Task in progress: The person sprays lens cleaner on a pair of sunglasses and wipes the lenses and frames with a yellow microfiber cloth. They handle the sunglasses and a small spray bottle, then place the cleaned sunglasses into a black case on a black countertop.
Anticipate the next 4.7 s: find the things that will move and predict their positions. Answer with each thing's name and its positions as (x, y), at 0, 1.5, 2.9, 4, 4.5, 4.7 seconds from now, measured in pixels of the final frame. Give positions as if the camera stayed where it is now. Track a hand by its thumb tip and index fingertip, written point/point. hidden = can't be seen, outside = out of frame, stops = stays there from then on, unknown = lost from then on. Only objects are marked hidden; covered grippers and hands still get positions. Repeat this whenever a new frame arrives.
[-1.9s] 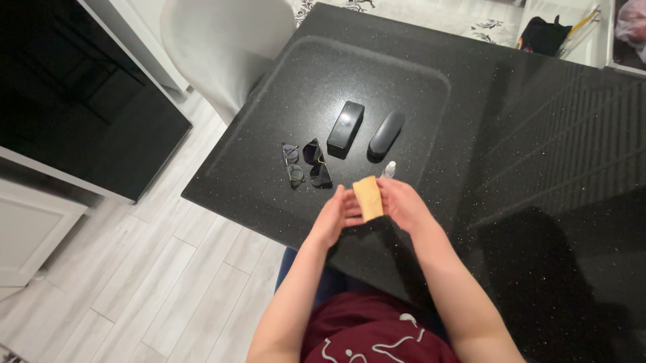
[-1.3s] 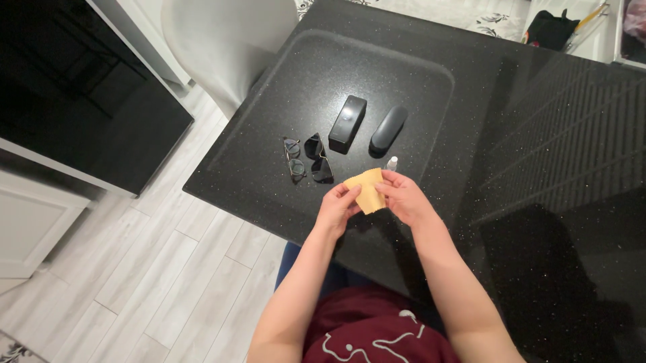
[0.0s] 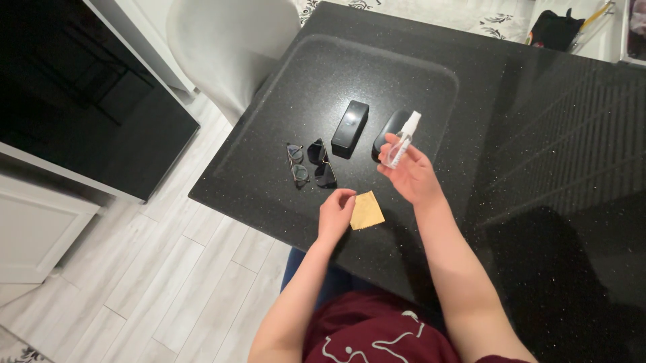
small spray bottle: (403, 140) (390, 185) stops
dark sunglasses: (322, 163) (322, 167) (328, 178) (353, 155) (342, 176) (344, 178)
left hand: (353, 201)/(355, 196) (322, 175)/(319, 167) (314, 162)/(316, 152) (321, 153)/(318, 140) (318, 175)/(316, 164) (324, 178)/(320, 167)
right hand: (401, 154)/(390, 134) (397, 202)/(403, 175) (352, 190)/(350, 192) (393, 151)/(394, 142) (358, 191)/(369, 174) (358, 192)/(371, 176)

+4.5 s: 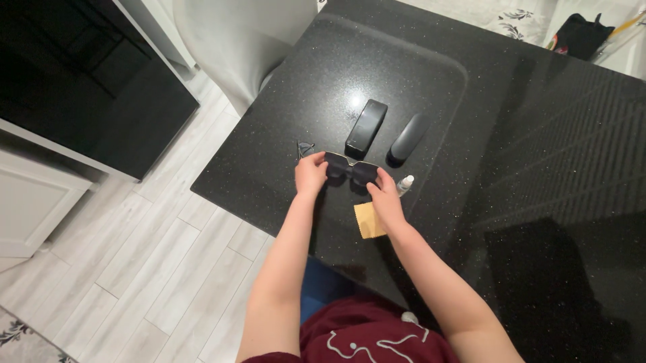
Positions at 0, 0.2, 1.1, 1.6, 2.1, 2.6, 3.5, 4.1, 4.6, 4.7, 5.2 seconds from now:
clear-lens eyeglasses: (305, 152) (305, 152) (310, 155) (351, 160) (372, 138) (361, 147) (305, 165) (299, 160) stops
rounded dark glasses case: (406, 138) (406, 138) (406, 138) (406, 138) (406, 138) (406, 138) (413, 131) (386, 125) (356, 161) (359, 165) (368, 162)
left hand: (325, 165)/(323, 153) (331, 169)/(328, 158) (309, 164)/(302, 167) (342, 164)/(339, 156) (338, 138)/(338, 131) (328, 147)/(327, 142) (284, 167)/(279, 167) (358, 167)/(349, 140) (370, 176)/(348, 149) (362, 170)/(355, 153) (371, 175)/(355, 149)
right hand: (367, 185)/(379, 168) (367, 186)/(380, 170) (360, 195)/(367, 177) (379, 149)/(376, 140) (406, 128)/(399, 123) (395, 138)/(392, 132) (395, 149)/(430, 140) (399, 158)/(406, 129) (391, 161)/(400, 142) (403, 153)/(390, 150) (367, 189)/(378, 151)

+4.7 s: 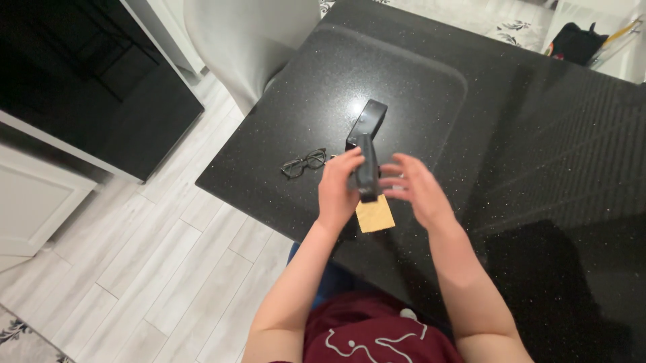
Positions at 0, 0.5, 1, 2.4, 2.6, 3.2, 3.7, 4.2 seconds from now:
rounded dark glasses case: (366, 168) (375, 166) (382, 175) (423, 153) (428, 148) stops
rectangular black glasses case: (367, 123) (367, 123) (367, 123) (373, 128) (393, 117) (385, 153) (390, 164) (387, 173)
left hand: (369, 174)/(362, 157) (377, 179)/(362, 154) (362, 180)/(367, 170) (377, 148)/(358, 140) (391, 152)/(371, 124) (388, 163)/(376, 144) (396, 182)/(382, 151) (398, 190)/(383, 161)
right hand: (409, 158)/(395, 155) (373, 193)/(384, 156) (407, 175)/(397, 164) (417, 165)/(441, 140) (406, 146)/(420, 126) (381, 173)/(394, 137) (389, 190)/(397, 147) (390, 199)/(397, 155)

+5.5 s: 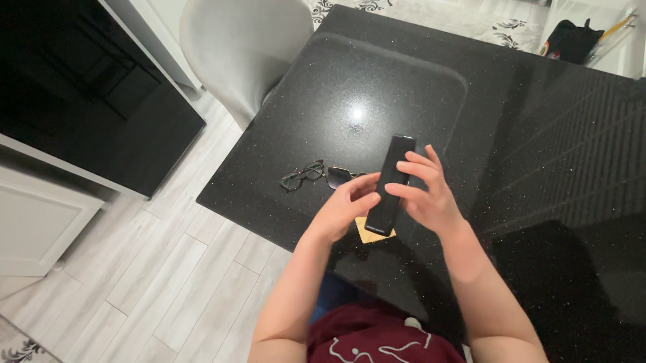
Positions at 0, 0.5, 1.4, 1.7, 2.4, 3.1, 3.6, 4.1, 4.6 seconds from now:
rectangular black glasses case: (391, 185) (388, 182) (380, 183) (382, 185) (382, 171) (373, 173) (369, 152) (353, 134) (358, 138)
left hand: (381, 196)/(382, 175) (389, 205)/(376, 173) (388, 207)/(373, 168) (385, 205)/(371, 171) (352, 181)/(358, 171) (349, 180)/(348, 174) (358, 160)/(355, 155) (353, 135)/(345, 133) (355, 133)/(349, 132)
right hand: (397, 187)/(388, 185) (387, 200)/(395, 167) (393, 199)/(400, 160) (383, 216)/(393, 168) (426, 170)/(410, 174) (405, 166)/(399, 172) (370, 172)/(383, 144) (407, 158)/(413, 141) (417, 207)/(409, 177)

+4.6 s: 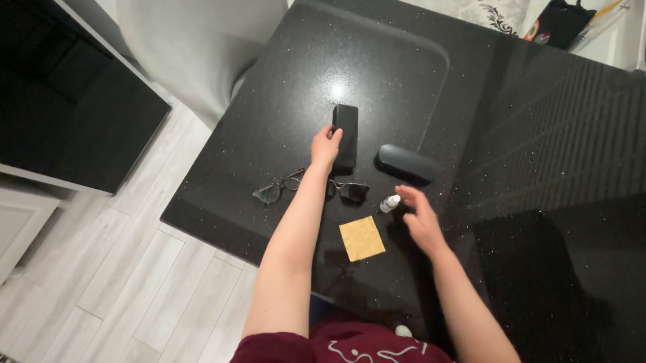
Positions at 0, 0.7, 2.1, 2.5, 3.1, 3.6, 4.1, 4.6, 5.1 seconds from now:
small spray bottle: (390, 204) (416, 198) (402, 197) (408, 196) (405, 200) (394, 220) (420, 206) (397, 200) (442, 197)
dark sunglasses: (340, 190) (341, 181) (375, 205) (372, 206) (365, 201) (355, 187) (367, 194) (369, 204) (377, 203)
left hand: (342, 130)/(334, 127) (336, 204)/(337, 177) (367, 200)/(364, 183) (362, 197)/(365, 185) (356, 189)/(359, 179) (349, 180)/(348, 171) (352, 192)/(362, 180) (358, 200)/(367, 191) (321, 203)/(324, 196)
right hand: (409, 219)/(401, 186) (423, 202)/(405, 171) (391, 196)/(396, 177) (397, 198)/(404, 176) (394, 201)/(401, 181) (384, 222)/(387, 205) (396, 203)/(409, 192) (386, 200)/(394, 191) (424, 186)/(427, 196)

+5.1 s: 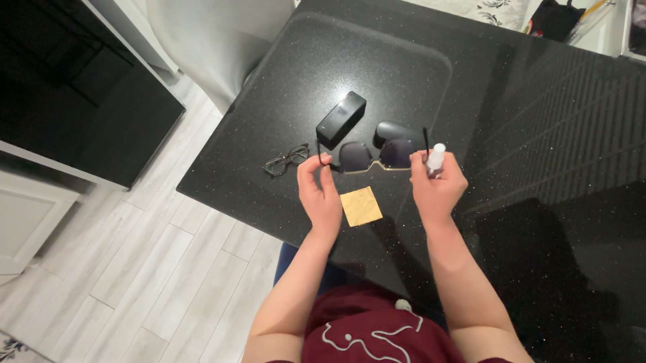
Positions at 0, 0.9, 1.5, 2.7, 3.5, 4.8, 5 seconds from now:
small spray bottle: (435, 160) (409, 165) (420, 166) (365, 184) (379, 177) (419, 183) (419, 183)
dark sunglasses: (376, 156) (353, 167) (336, 158) (356, 161) (358, 163) (327, 167) (336, 167)
left hand: (326, 166)/(328, 159) (355, 172)/(349, 163) (342, 162)/(334, 158) (364, 165)/(357, 163) (368, 169)/(361, 164) (345, 169)/(335, 170) (348, 171)/(339, 173)
right hand: (419, 153)/(422, 162) (390, 168)/(392, 160) (424, 163)/(432, 137) (359, 182)/(354, 166) (371, 180)/(378, 159) (420, 186)/(438, 180) (355, 227)/(353, 213)

